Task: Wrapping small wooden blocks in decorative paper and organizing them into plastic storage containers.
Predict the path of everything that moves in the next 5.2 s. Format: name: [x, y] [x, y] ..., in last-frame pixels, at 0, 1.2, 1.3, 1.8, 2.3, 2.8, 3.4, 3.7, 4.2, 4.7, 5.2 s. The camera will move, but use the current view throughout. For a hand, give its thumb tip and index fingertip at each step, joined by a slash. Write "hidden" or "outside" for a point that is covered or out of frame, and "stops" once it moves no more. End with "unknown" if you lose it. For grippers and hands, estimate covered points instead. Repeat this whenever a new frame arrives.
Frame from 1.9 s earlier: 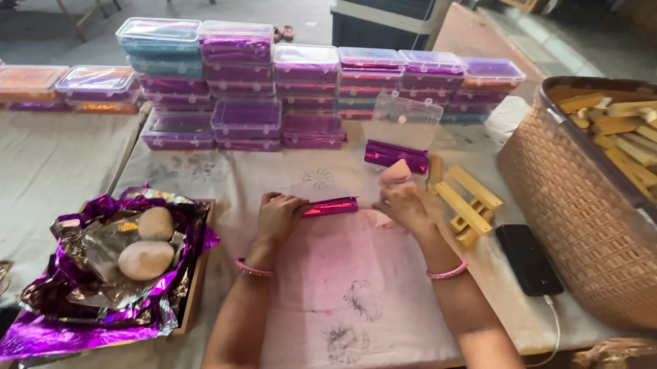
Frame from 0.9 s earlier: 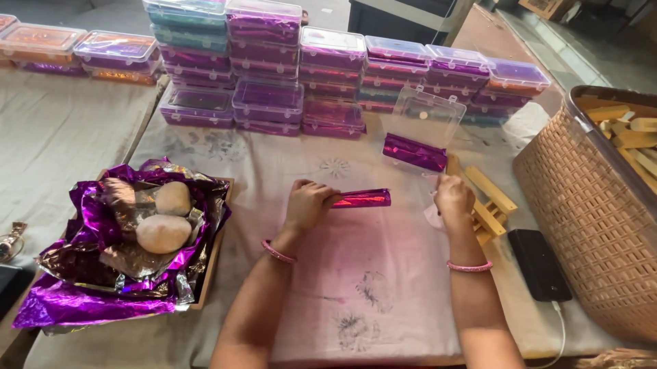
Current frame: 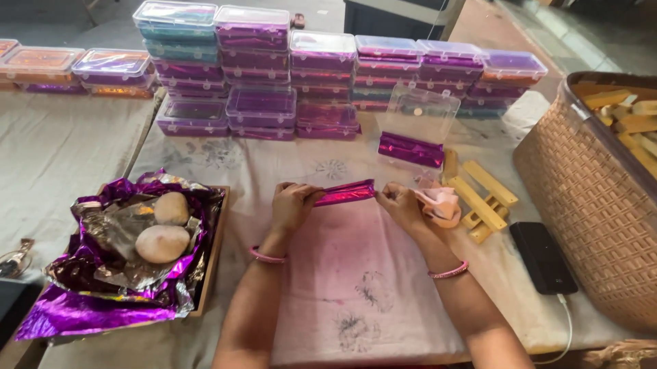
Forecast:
purple foil-wrapped block: [342, 193] [356, 213] [355, 213] [342, 210] [342, 209] [343, 208] [343, 207] [352, 204] [355, 203] [398, 157] [406, 157]
left hand: [323, 194]/[320, 191] [337, 210]/[335, 206] [337, 211]/[335, 206] [333, 210]/[335, 204] [334, 208]/[333, 204] [335, 211]/[331, 207] [335, 214]/[333, 199] [336, 214]/[334, 199] [330, 212]/[335, 199] [340, 206]/[339, 183] [337, 207]/[334, 186]
right hand: [377, 194]/[385, 199] [386, 196]/[381, 184] [381, 191]/[377, 182] [355, 217]/[355, 205] [358, 218]/[354, 205] [359, 216]/[354, 206] [358, 218]/[356, 205] [362, 215]/[353, 200] [360, 214]/[352, 198] [418, 163]/[412, 151] [423, 164]/[417, 153]

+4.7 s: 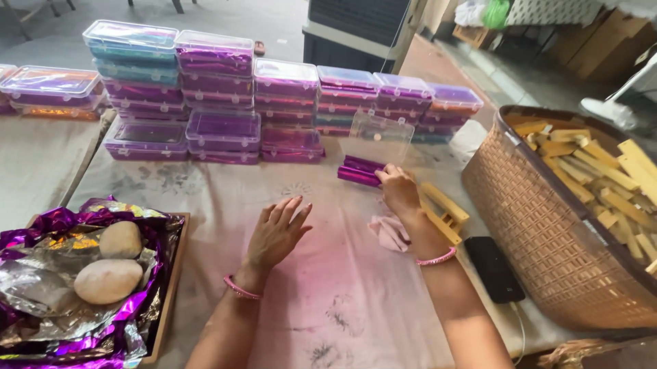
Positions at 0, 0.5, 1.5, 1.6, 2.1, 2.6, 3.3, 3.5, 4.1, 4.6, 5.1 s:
clear lidded plastic container: [370, 167] [370, 167] [370, 167] [370, 167] [370, 167] [372, 169] [367, 172] [367, 172] [314, 137] [285, 126] [286, 126]
left hand: [309, 226]/[308, 204] [306, 227]/[303, 207] [303, 227]/[302, 206] [303, 228]/[302, 206] [302, 227]/[302, 206] [298, 228]/[300, 207] [294, 225]/[297, 205] [293, 226]/[295, 207] [298, 229]/[299, 209] [299, 225]/[300, 211] [301, 224]/[301, 210]
right hand: [381, 183]/[375, 171] [384, 184]/[378, 174] [390, 190]/[375, 176] [390, 188]/[375, 174] [397, 187]/[385, 180] [388, 147]/[401, 122] [370, 192]/[373, 177] [375, 183]/[372, 177] [329, 150]/[328, 141] [302, 138]/[295, 134] [299, 139]/[292, 131]

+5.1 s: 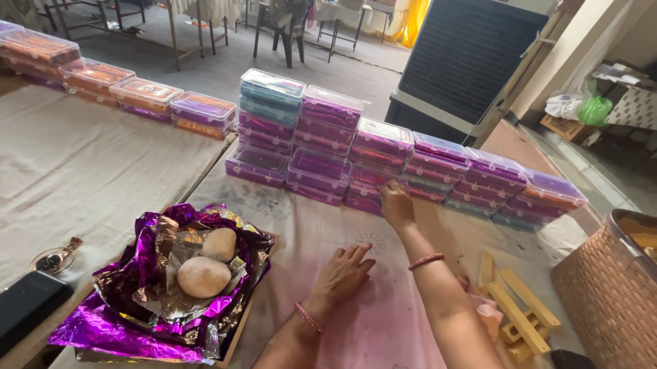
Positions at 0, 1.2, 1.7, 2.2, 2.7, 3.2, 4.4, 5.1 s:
clear lidded plastic container: [376, 181] [405, 195] [405, 195] [405, 195] [405, 195] [387, 188] [439, 226] [439, 226]
left hand: [368, 277]/[371, 263] [402, 298]/[408, 291] unknown
right hand: [382, 195]/[378, 186] [502, 305]/[506, 311] [518, 306]/[518, 310] [517, 303]/[517, 303] [462, 292]/[466, 288] [385, 217]/[395, 198] [447, 249]/[451, 235] [401, 226]/[401, 218]

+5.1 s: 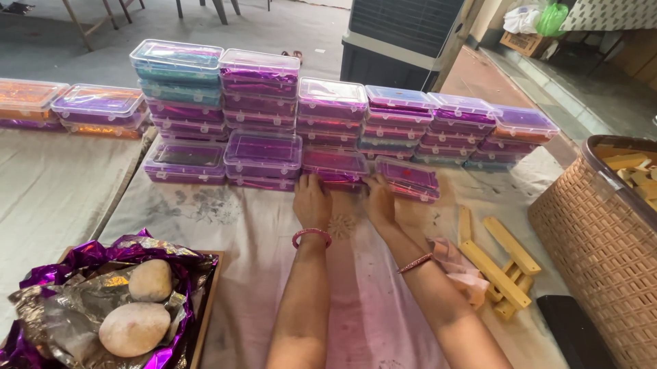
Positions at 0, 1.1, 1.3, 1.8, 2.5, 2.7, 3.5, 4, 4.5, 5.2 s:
left hand: [323, 185]/[318, 179] [318, 189]/[315, 177] [317, 189]/[313, 175] [317, 190]/[314, 177] [320, 192]/[313, 178] [316, 190]/[312, 176] [312, 186]/[309, 179] [310, 188]/[306, 176] stops
right hand: [364, 187]/[363, 178] [361, 191]/[364, 178] [356, 196]/[363, 178] [356, 203]/[364, 165] [348, 190]/[354, 192] [335, 187]/[330, 182] [325, 188]/[320, 178] stops

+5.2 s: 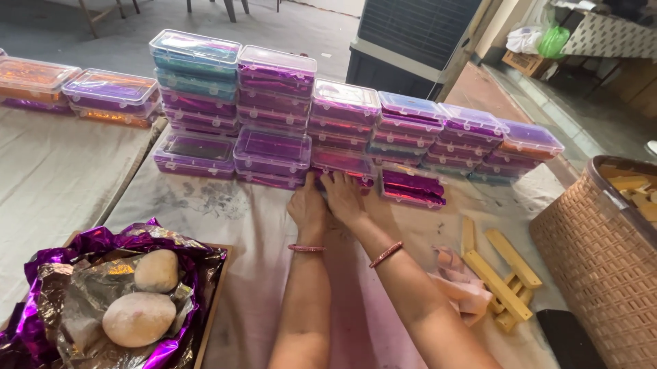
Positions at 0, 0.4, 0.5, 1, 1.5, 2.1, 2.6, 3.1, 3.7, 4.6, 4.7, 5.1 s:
clear lidded plastic container: [412, 187] [412, 187] [412, 187] [412, 187] [412, 184] [410, 180] [348, 159] [358, 162] stops
clear plastic container of magenta blocks: [343, 168] [344, 167] [345, 168] [342, 168] [341, 169] [340, 170] [346, 181] stops
slotted wooden block: [497, 285] [497, 285] [497, 285] [497, 285] [497, 285] [497, 285] [497, 285] [497, 285] [501, 249] [359, 269] [360, 268] [358, 243]
slotted wooden block: [513, 258] [513, 258] [513, 258] [513, 258] [513, 258] [513, 258] [513, 258] [513, 258] [526, 257] [417, 290] stops
left hand: [312, 186]/[310, 173] [311, 187]/[312, 179] [311, 187]/[313, 177] [311, 184]/[313, 177] [312, 187]/[316, 172] [314, 183]/[315, 173] [314, 181]/[313, 176] [326, 188]/[324, 186] [333, 240]/[318, 219] [351, 275]/[349, 244] [353, 273]/[348, 240] [342, 242]/[348, 232]
right hand: [329, 188]/[325, 180] [331, 187]/[325, 175] [331, 188]/[325, 176] [349, 192]/[347, 169] [380, 182]/[400, 144] [413, 196]/[413, 188] [349, 174]/[344, 169] [424, 271]/[426, 249] [502, 261]/[512, 247] [434, 270]/[451, 249] [424, 273]/[439, 254] [420, 268]/[419, 255]

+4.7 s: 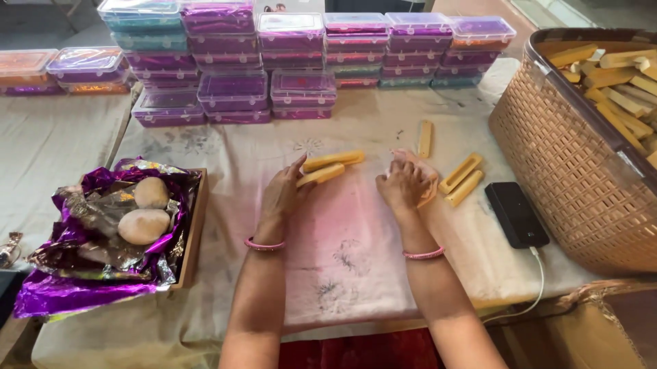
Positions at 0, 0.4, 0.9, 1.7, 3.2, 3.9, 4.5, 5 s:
pink cloth: [415, 176] [403, 170] [321, 171] [313, 170] [333, 161] [310, 171] [306, 179] [306, 178]
slotted wooden block: [316, 176] [315, 158] [325, 164] [323, 163] [324, 166] [313, 160] [319, 160] [314, 161]
left hand: [314, 183]/[304, 156] [302, 161]/[308, 153] [311, 159]/[325, 164] [305, 160]/[324, 167] [303, 160]/[323, 172] [296, 157]/[321, 164] stops
right hand: [383, 177]/[395, 159] [372, 170]/[369, 159] [318, 186]/[313, 175] [312, 182]/[312, 174] [327, 167]/[326, 159] [313, 188]/[308, 175] [312, 191]/[309, 184] [316, 190]/[310, 181]

